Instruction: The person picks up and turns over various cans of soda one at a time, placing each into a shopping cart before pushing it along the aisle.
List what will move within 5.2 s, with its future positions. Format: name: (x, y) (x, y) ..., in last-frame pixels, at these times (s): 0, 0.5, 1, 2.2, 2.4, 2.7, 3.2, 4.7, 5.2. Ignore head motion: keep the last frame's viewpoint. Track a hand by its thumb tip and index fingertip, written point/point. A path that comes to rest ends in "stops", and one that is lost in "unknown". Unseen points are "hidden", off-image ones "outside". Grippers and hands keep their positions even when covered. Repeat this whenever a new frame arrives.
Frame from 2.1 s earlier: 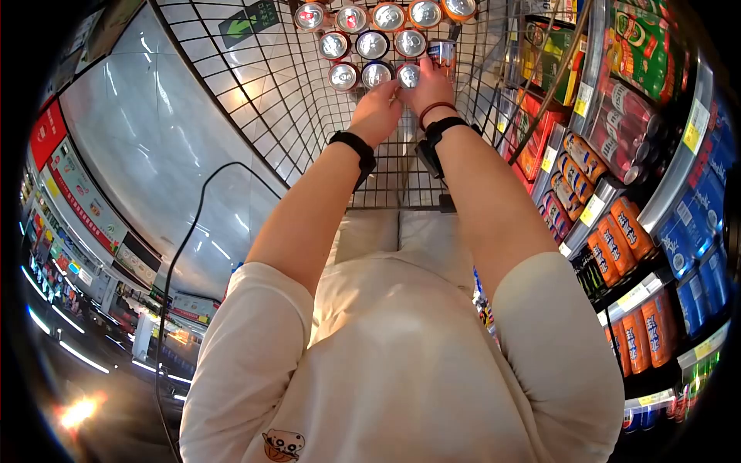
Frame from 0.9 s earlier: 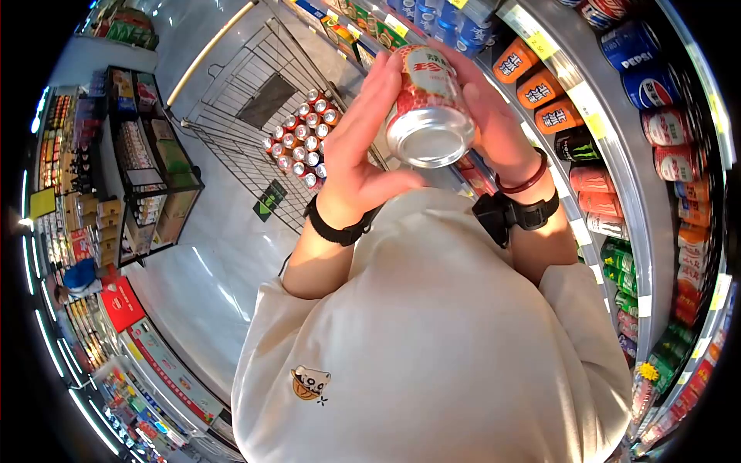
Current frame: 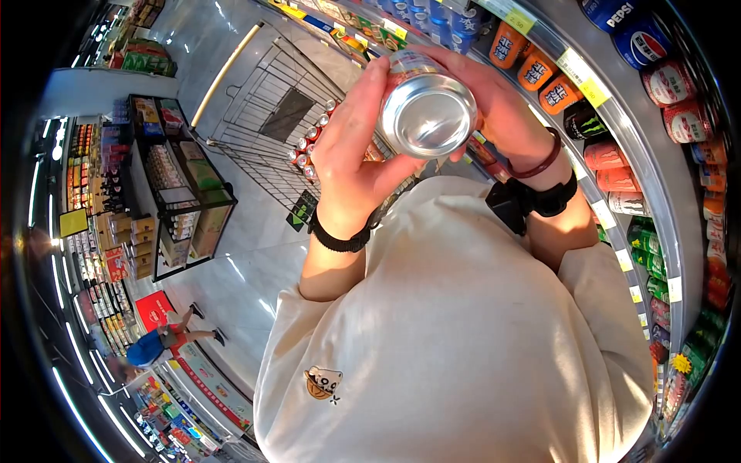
red and white lychee soda can: (425, 106) (444, 108) (596, 99) (670, 103) stops
red and white lychee soda can: (348, 154) (348, 154) (348, 154) (348, 154) (348, 154) (348, 154) (346, 155) (414, 111) (520, 115)
left hand: (425, 139)/(378, 60) (469, 163)/(404, 63) (582, 111)/(595, 45) (498, 107)/(510, 96) (372, 155)/(371, 149) (324, 204)/(333, 206) (334, 190)/(331, 186) (396, 201)/(343, 87) (551, 217)/(503, 82)
right hand: (445, 64)/(410, 56) (475, 62)/(431, 46) (608, 153)/(668, 90) (570, 95)/(594, 78) (410, 109)/(405, 97) (336, 161)/(337, 159) (343, 164)/(337, 151) (448, 145)/(438, 63) (583, 148)/(566, 78)

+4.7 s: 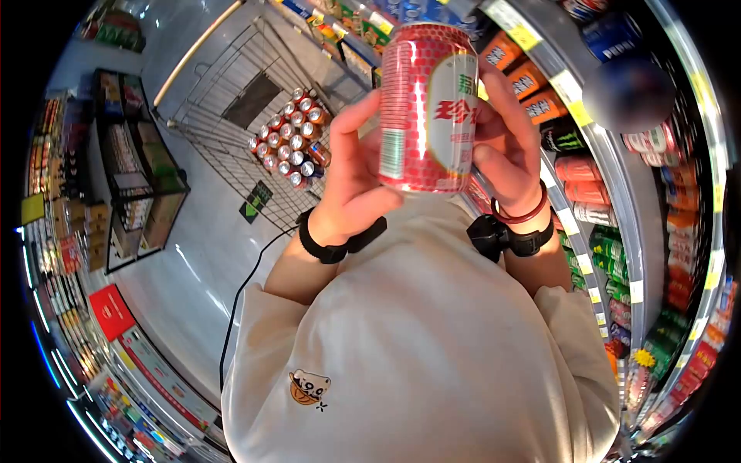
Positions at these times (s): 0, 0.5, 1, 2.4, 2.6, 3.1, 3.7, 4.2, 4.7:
red and white lychee soda can: (427, 110) (553, 146) (578, 178) (669, 184) (664, 174) (652, 181) stops
left hand: (414, 203)/(363, 73) (555, 227)/(552, 107) (576, 225)/(586, 117) (656, 189)/(675, 178) (637, 170)/(652, 165) (396, 149)/(399, 138) (280, 185)/(282, 180) (272, 185)/(274, 180) (316, 165)/(319, 165)
right hand: (470, 151)/(477, 70) (590, 170)/(589, 110) (634, 175)/(614, 127) (655, 190)/(683, 190) (654, 181)/(681, 183) unknown

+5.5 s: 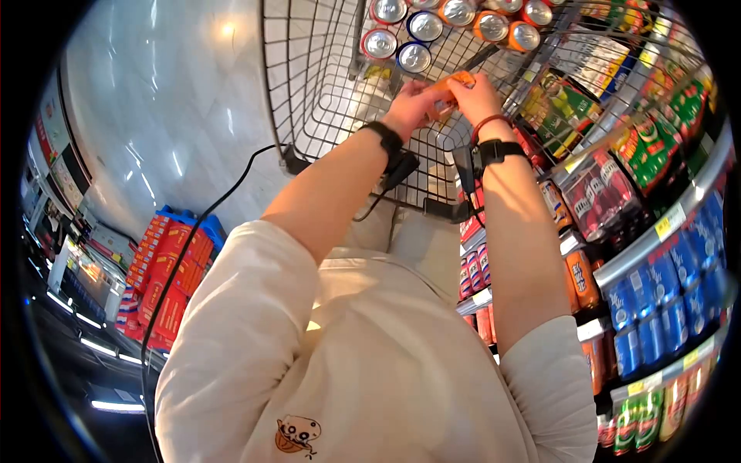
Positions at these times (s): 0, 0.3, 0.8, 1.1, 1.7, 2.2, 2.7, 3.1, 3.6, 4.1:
orange and blue soda can: (449, 90) (463, 168) (509, 456) (485, 442) (453, 459) (447, 454) (444, 454) (447, 454) (473, 454) (489, 445)
left hand: (444, 88)/(430, 86) (444, 206)/(466, 124) outside/(551, 461) (464, 453)/(515, 437) (434, 460)/outside (432, 455)/outside (431, 454)/outside (433, 454)/outside (470, 456)/(476, 460) (482, 443)/(490, 446)
right hand: (446, 80)/(466, 80) (490, 189)/(507, 140) (471, 452)/(528, 431) (477, 443)/(504, 433) (446, 456)/(470, 448) (453, 451)/(461, 449) (451, 450)/(455, 451) (453, 450)/(459, 449) (470, 452)/(478, 455) (487, 443)/(493, 445)

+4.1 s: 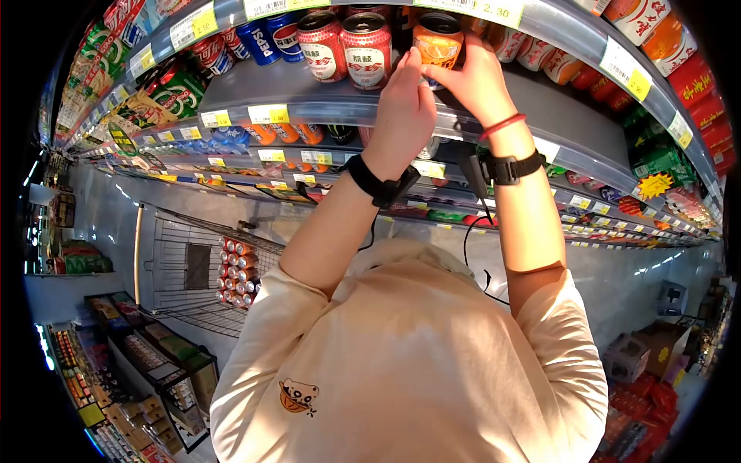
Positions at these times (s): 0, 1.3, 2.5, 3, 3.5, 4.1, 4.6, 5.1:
orange and blue soda can: (438, 44) hidden hidden hidden hidden (419, 42) stops
orange and blue soda can: hidden hidden (230, 268) (170, 275) (143, 287) (204, 269) (285, 223) (332, 206)
left hand: (422, 80)/(418, 52) (219, 304)/(226, 304) (241, 274)/(234, 271) (186, 294)/(169, 283) (155, 313)/(130, 284) (223, 296)/(154, 241) (323, 259)/(234, 191) (369, 264)/(280, 166)
right hand: (423, 63)/(448, 27) (214, 276)/(210, 271) (240, 270)/(231, 261) (176, 273)/(174, 259) (150, 257)/(156, 260) (221, 211)/(228, 232) (294, 234)/(279, 145) (338, 227)/(331, 132)

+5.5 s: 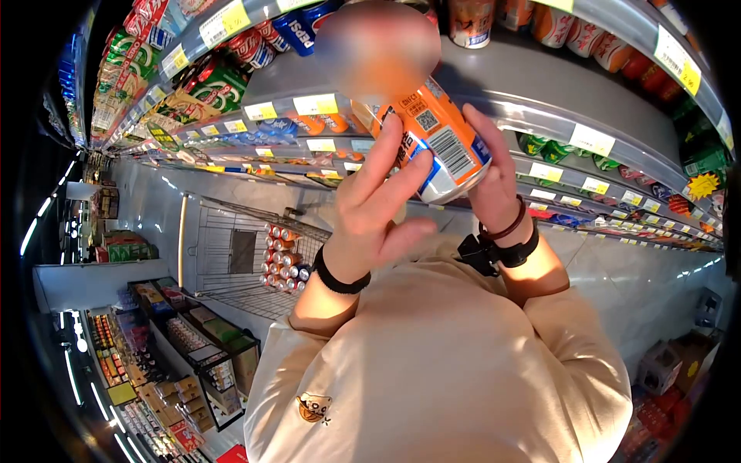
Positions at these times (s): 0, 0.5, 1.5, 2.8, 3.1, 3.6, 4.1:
orange and blue soda can: (423, 133) (500, 98) (515, 21) hidden hidden hidden hidden
orange and blue soda can: (289, 262) (289, 262) (289, 262) (289, 262) (286, 260) (257, 260) (209, 247)
left hand: (442, 223)/(422, 147) (479, 141)/(463, 73) (467, 76)/(468, 43) (275, 264)/(275, 265) (281, 262)/(279, 261) (262, 269)/(250, 261) (211, 260)/(199, 260)
right hand: (479, 173)/(455, 106) (482, 143)/(522, 82) (507, 30)/(530, 10) (283, 258)/(288, 260) (281, 256)/(284, 258) (254, 255)/(258, 251) (219, 252)/(203, 229)

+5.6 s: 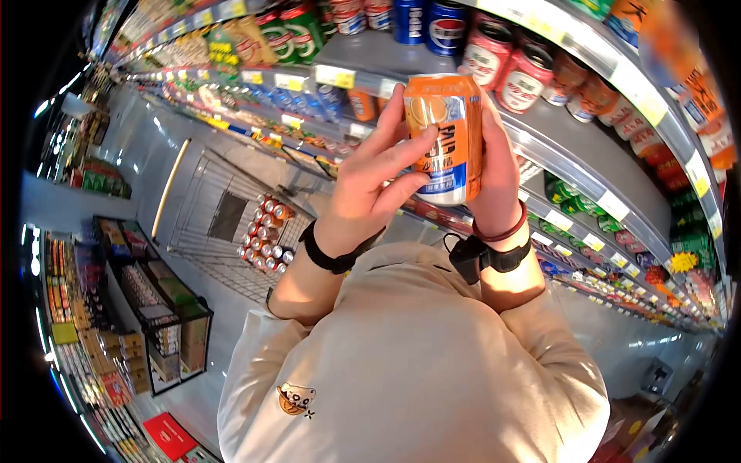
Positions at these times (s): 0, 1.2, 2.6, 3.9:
orange and blue soda can: (445, 139) (567, 101) hidden (500, 99)
orange and blue soda can: hidden hidden (279, 211) (322, 185)
left hand: (429, 182)/(428, 126) (542, 137)/(553, 108) (273, 216)/(273, 217) (326, 232)/(291, 193)
right hand: (483, 110)/(458, 73) (563, 110)/(588, 96) (280, 214)/(277, 199) (332, 151)/(327, 139)

